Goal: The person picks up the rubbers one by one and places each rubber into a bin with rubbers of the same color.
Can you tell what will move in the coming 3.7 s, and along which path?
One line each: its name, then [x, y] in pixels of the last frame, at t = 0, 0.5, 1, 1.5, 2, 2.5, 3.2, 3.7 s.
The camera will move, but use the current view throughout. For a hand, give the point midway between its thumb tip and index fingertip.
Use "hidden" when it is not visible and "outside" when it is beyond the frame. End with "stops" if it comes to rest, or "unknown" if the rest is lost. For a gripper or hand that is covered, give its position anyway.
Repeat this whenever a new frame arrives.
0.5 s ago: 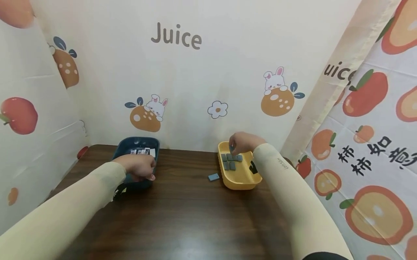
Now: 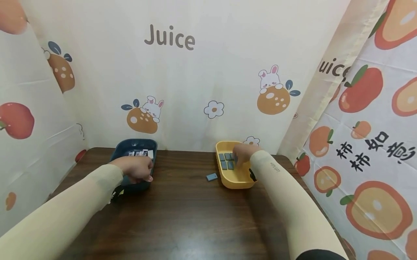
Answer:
grey-blue rubber: [232, 157] [236, 165] stops
right hand: [236, 165] [237, 164] [210, 165] [205, 176] [206, 177] [206, 169] [240, 159] [244, 163]

